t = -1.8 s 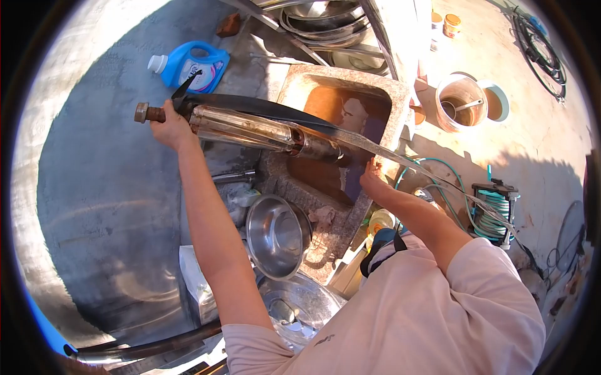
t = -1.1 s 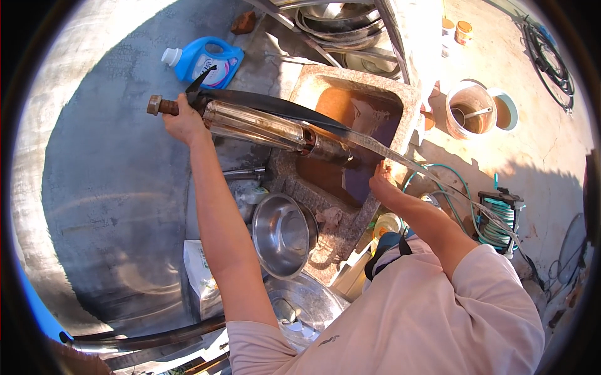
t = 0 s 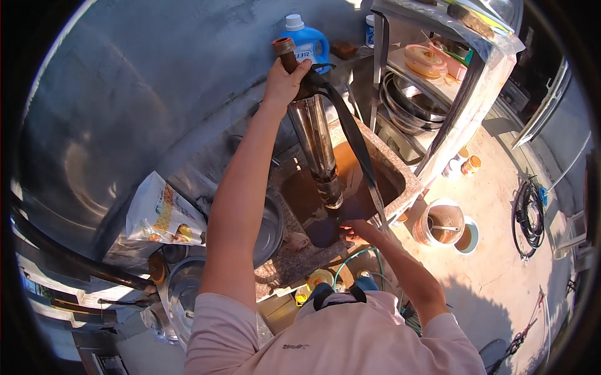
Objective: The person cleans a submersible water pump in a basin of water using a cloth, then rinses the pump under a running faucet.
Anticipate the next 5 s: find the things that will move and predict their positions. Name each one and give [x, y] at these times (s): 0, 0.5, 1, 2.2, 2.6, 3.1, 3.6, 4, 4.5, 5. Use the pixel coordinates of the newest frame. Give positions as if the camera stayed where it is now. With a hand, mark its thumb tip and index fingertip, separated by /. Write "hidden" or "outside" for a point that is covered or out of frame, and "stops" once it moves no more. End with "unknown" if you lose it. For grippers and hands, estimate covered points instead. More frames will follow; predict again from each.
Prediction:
stainless steel submersible pump: [317, 145] [318, 150] [322, 144] [327, 153] [333, 151] [336, 147] [338, 143] [345, 142] [351, 135] [358, 130]
left hand: [310, 61]/[302, 63] [338, 68]/[318, 62] [325, 190]/[320, 182] [338, 202]/[333, 183] [341, 221]/[332, 209] [328, 248]/[323, 242] stops
right hand: [342, 235]/[341, 224] [281, 48]/[298, 29] [296, 29]/[306, 33] [306, 22]/[312, 29] [307, 24]/[313, 30] [312, 18]/[313, 21] [321, 17]/[323, 17] [324, 15]/[317, 13] [332, 6]/[328, 8] [341, 5]/[341, 8]

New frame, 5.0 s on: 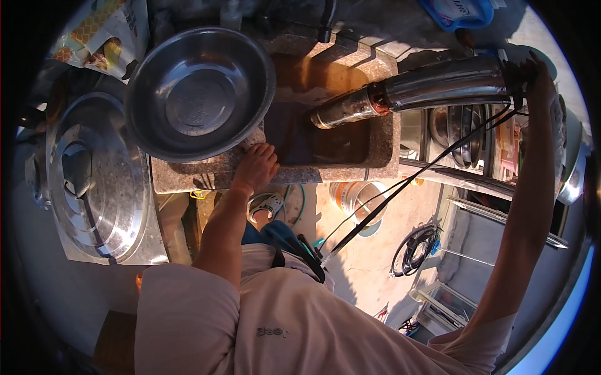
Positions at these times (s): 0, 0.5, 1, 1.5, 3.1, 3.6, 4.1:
stainless steel submersible pump: [408, 91] [407, 82] [409, 81] [404, 80] hidden hidden [400, 78]
right hand: [535, 57]/[529, 52] [534, 47]/[530, 49] [529, 33]/[520, 34] [528, 32]/[519, 33] unknown

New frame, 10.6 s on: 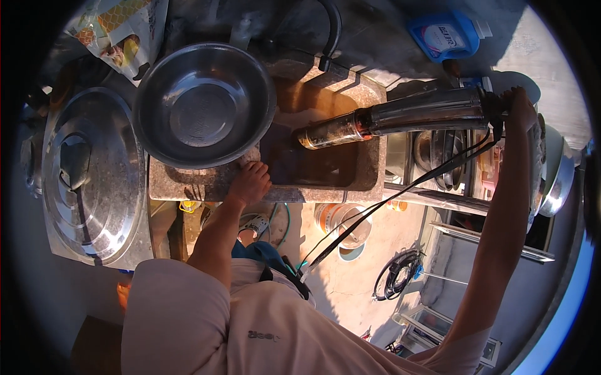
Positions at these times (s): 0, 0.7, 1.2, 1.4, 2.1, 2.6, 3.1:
right hand: [517, 87]/[510, 87] [519, 95]/[514, 96] [518, 89]/[512, 91] [518, 87]/[512, 89] [514, 77]/[508, 80] [513, 62]/[503, 67] [512, 63]/[504, 70]

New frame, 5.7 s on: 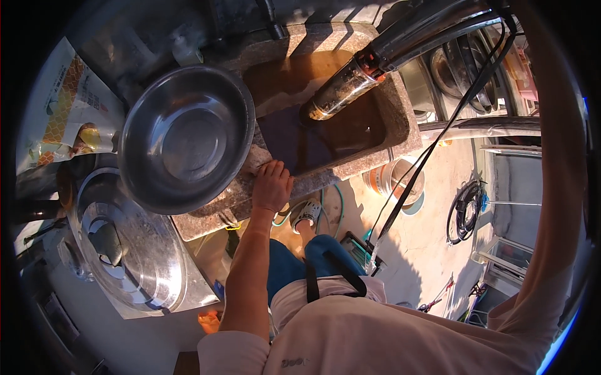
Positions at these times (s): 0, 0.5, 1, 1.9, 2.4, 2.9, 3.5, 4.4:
stainless steel submersible pump: hidden hidden hidden [406, 60] [408, 82] [425, 138] [405, 165] [351, 155]

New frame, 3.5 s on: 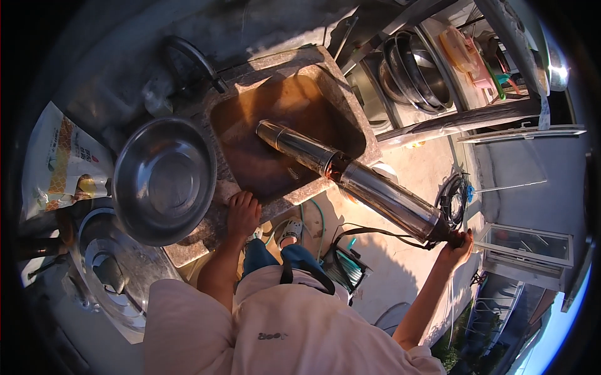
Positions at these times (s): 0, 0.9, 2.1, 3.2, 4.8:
stainless steel submersible pump: [357, 180] [308, 178] [288, 183] stops
wet stained cloth: hidden hidden hidden [296, 126] [281, 123]
right hand: [467, 236]/[469, 229] [396, 254]/[398, 248] [393, 238]/[393, 238] [294, 127]/[296, 125] [283, 119]/[278, 112]

